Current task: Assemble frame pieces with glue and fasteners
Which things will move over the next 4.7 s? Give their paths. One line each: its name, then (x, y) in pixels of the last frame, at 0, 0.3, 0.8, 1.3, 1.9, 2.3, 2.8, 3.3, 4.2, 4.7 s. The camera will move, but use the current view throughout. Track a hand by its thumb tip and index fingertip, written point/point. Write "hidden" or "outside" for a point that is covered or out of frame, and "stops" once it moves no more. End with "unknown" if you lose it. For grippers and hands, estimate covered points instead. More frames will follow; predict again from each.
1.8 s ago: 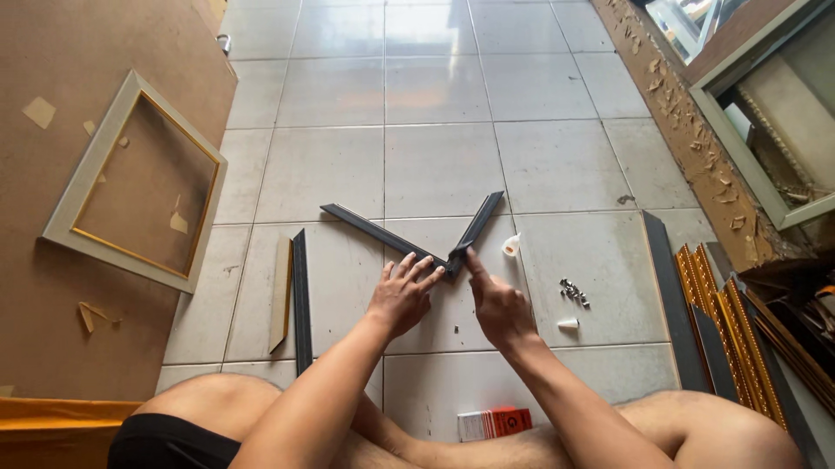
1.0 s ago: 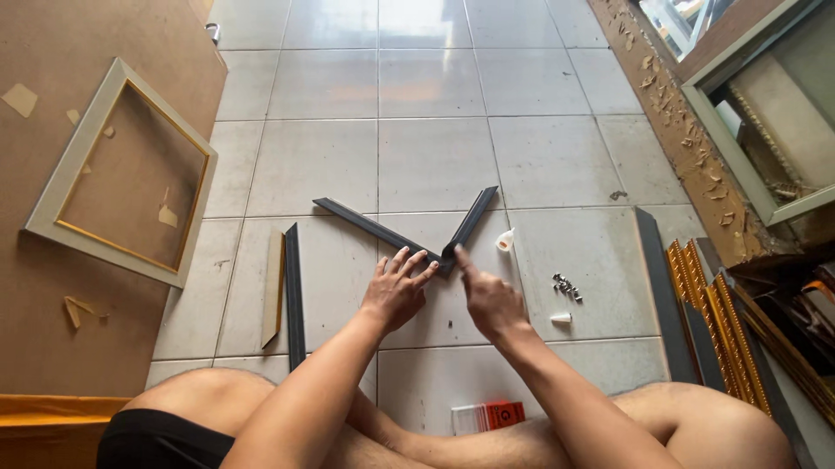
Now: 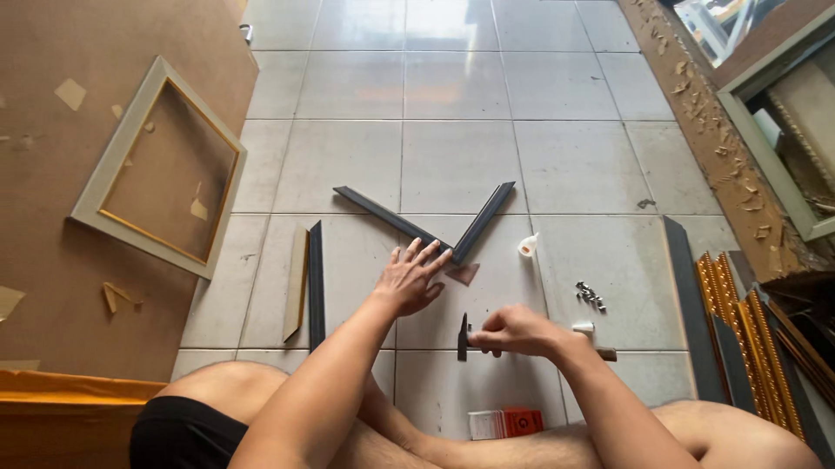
long black frame strip: (316, 287) (319, 300) (384, 226) (394, 239) (395, 246) (393, 246) (393, 246) (395, 243) (406, 230) (403, 229)
short black frame strip with gold edge: (296, 284) (296, 284) (296, 284) (296, 284) (296, 284) (298, 263) (462, 207) (502, 234) (512, 232) (498, 226)
left hand: (440, 288)/(448, 253) (341, 252)/(322, 246) (384, 247)/(383, 224) (425, 273)/(437, 256) (438, 275)/(442, 266) (316, 270)/(268, 270) (455, 215)/(457, 200) (448, 292)/(457, 270) (458, 293)/(459, 275) (469, 286)/(458, 273)
right hand: (475, 340)/(486, 355) (476, 303)/(477, 300) (477, 292)/(473, 289) (475, 286)/(470, 285) (476, 290)/(476, 258) (483, 289)/(480, 263) (467, 258)/(455, 255) (481, 272)/(498, 276) (477, 262)/(473, 256) (468, 265)/(463, 260)

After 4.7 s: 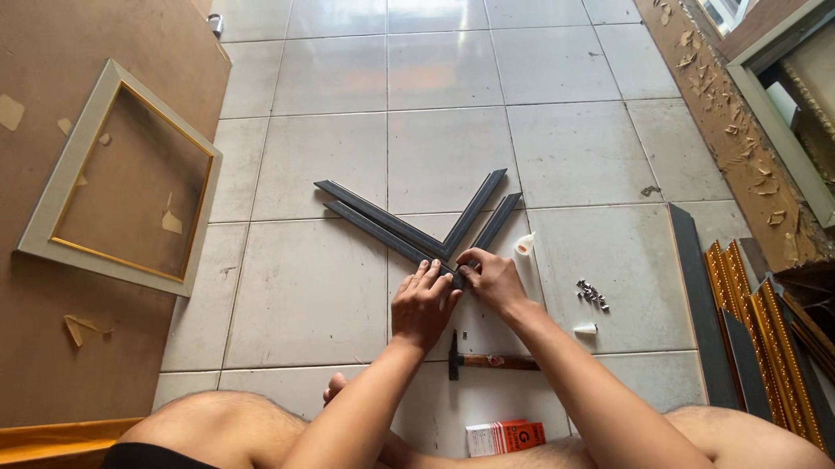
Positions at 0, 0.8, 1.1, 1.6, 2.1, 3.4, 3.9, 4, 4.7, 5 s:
small white glue bottle: (524, 244) (524, 244) (524, 244) (524, 244) (528, 245) (482, 287) (483, 290) (482, 290) (482, 292) (522, 243)
right hand: (462, 268)/(457, 263) (461, 275)/(456, 266) (458, 276)/(458, 268) (461, 270)/(456, 266) (515, 251)/(533, 234) (472, 288)/(476, 294) (472, 290)/(475, 300) (471, 291)/(476, 302) (473, 293)/(476, 302) (520, 251)/(520, 245)

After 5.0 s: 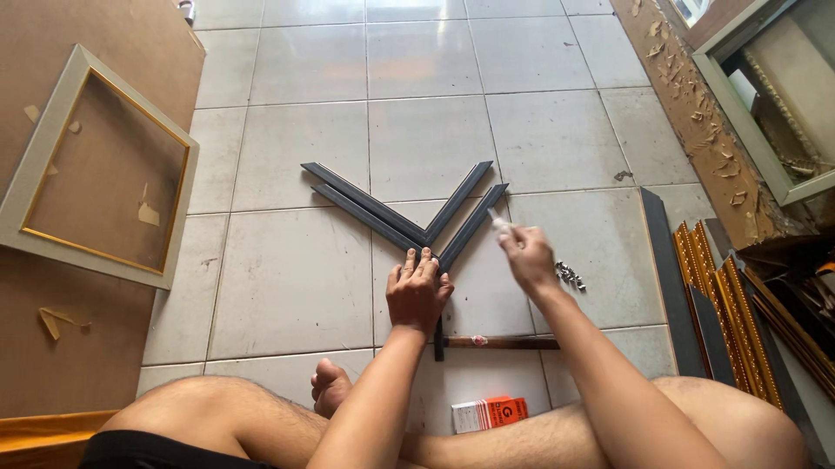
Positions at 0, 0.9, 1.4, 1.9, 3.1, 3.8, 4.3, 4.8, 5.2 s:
short black frame strip with gold edge: (472, 225) (459, 214) (465, 221) (465, 224) (471, 213) stops
small hammer with wooden handle: (494, 343) (494, 343) (494, 343) (494, 343) (494, 343) (494, 343) (494, 343) (503, 353) (468, 286)
small white glue bottle: (502, 228) (531, 229) stops
left hand: (444, 277)/(437, 262) (410, 281)/(421, 248) (416, 287)/(429, 253) (419, 296)/(432, 257) (428, 295)/(440, 268) (428, 293)/(436, 272) (427, 293)/(436, 273) (425, 296)/(442, 266) (427, 301)/(443, 269)
right hand: (501, 236)/(500, 230) (444, 303)/(439, 279) (451, 306)/(441, 278) (482, 279)/(473, 270) (448, 239)/(450, 238) (446, 255)/(434, 223) (449, 252)/(444, 221) (469, 345)/(470, 330) (463, 277)/(451, 243)

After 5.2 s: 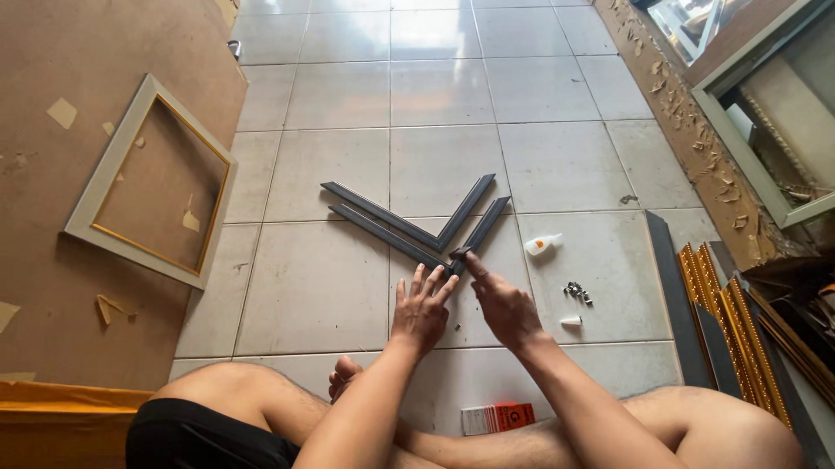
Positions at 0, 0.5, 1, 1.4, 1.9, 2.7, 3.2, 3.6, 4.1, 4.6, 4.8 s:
small hammer with wooden handle: (480, 279) (478, 270) (473, 275) (472, 277) (509, 311) stops
left hand: (440, 309)/(456, 279) (442, 311)/(457, 280) (443, 311)/(457, 280) (444, 312)/(457, 281) (443, 312)/(456, 279) (444, 291)/(448, 271) (445, 301)/(448, 269) (436, 274)/(445, 262) (435, 267)/(440, 255) (431, 268)/(440, 250) (431, 282)/(437, 261)
right hand: (475, 285)/(465, 253) (470, 280)/(463, 246) (471, 282)/(460, 255) (470, 286)/(461, 256) (485, 287)/(491, 294) (567, 285)/(566, 282) (471, 278)/(465, 271) (461, 303)/(455, 301) (456, 300)/(456, 301) (462, 274)/(459, 272) (460, 257)/(458, 248)

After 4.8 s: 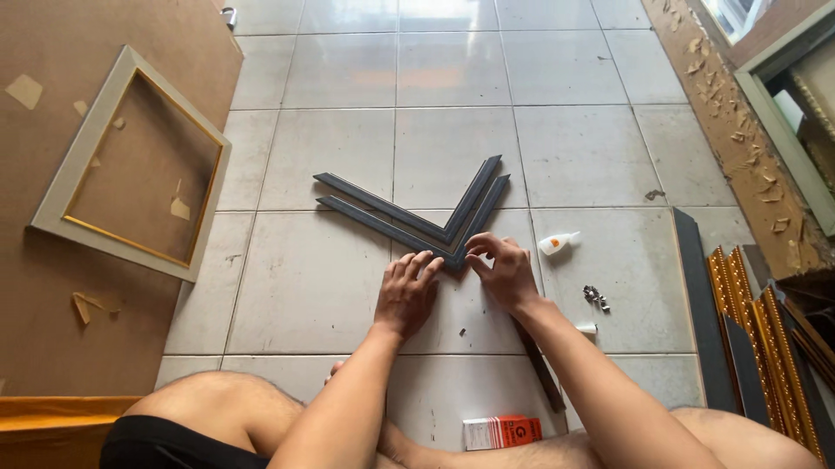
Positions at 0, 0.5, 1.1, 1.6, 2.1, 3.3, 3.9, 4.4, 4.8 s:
small hammer with wooden handle: (524, 336) (524, 336) (524, 336) (530, 337) (499, 291) (481, 292) (482, 276) stops
right hand: (468, 259)/(466, 249) (461, 260)/(456, 238) (476, 258)/(473, 244) (501, 283)/(516, 278) (493, 277)/(490, 240) (475, 286)/(465, 255) (473, 277)/(470, 242) stops

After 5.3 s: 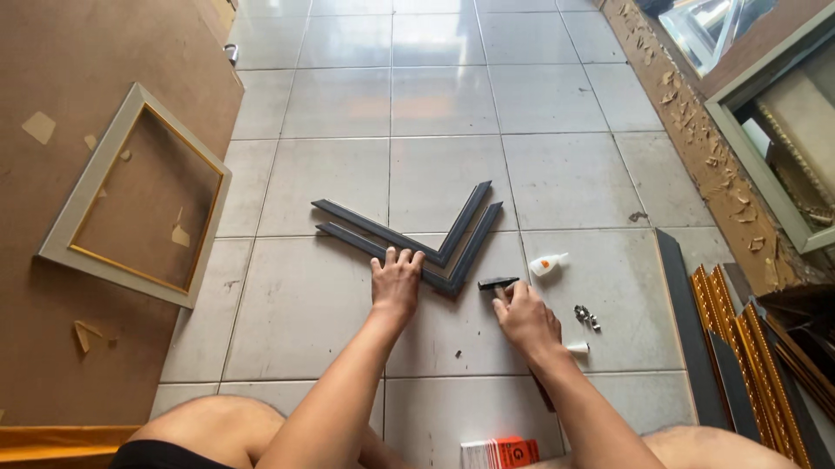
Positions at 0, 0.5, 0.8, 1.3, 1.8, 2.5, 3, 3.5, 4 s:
L-shaped black frame half: (419, 248) (419, 248) (419, 248) (332, 305) (341, 249) (368, 226) (367, 226) (377, 227) (372, 231)
long black frame strip: (384, 254) (432, 261) (423, 216) (488, 217) (476, 227) (472, 229) (474, 227) (474, 230) (493, 232)
short black frame strip with gold edge: (476, 246) (460, 162) (461, 87) (463, 106) (426, 131) (401, 165) (406, 161) (406, 166) (465, 164)
left hand: (407, 280)/(422, 261) (457, 195)/(455, 184) (376, 169)/(429, 155) (437, 284)/(417, 253) (441, 283)/(452, 280) (441, 296)/(448, 285) (445, 293)/(453, 282) (449, 302)/(454, 290) (451, 304)/(448, 291)
right hand: (496, 303)/(508, 295) (467, 273)/(464, 264) (442, 288)/(428, 287) (480, 276)/(489, 257) (469, 298)/(485, 261) (470, 289)/(492, 260) (469, 289)/(493, 263) (472, 288)/(495, 261) (480, 278)/(494, 261)

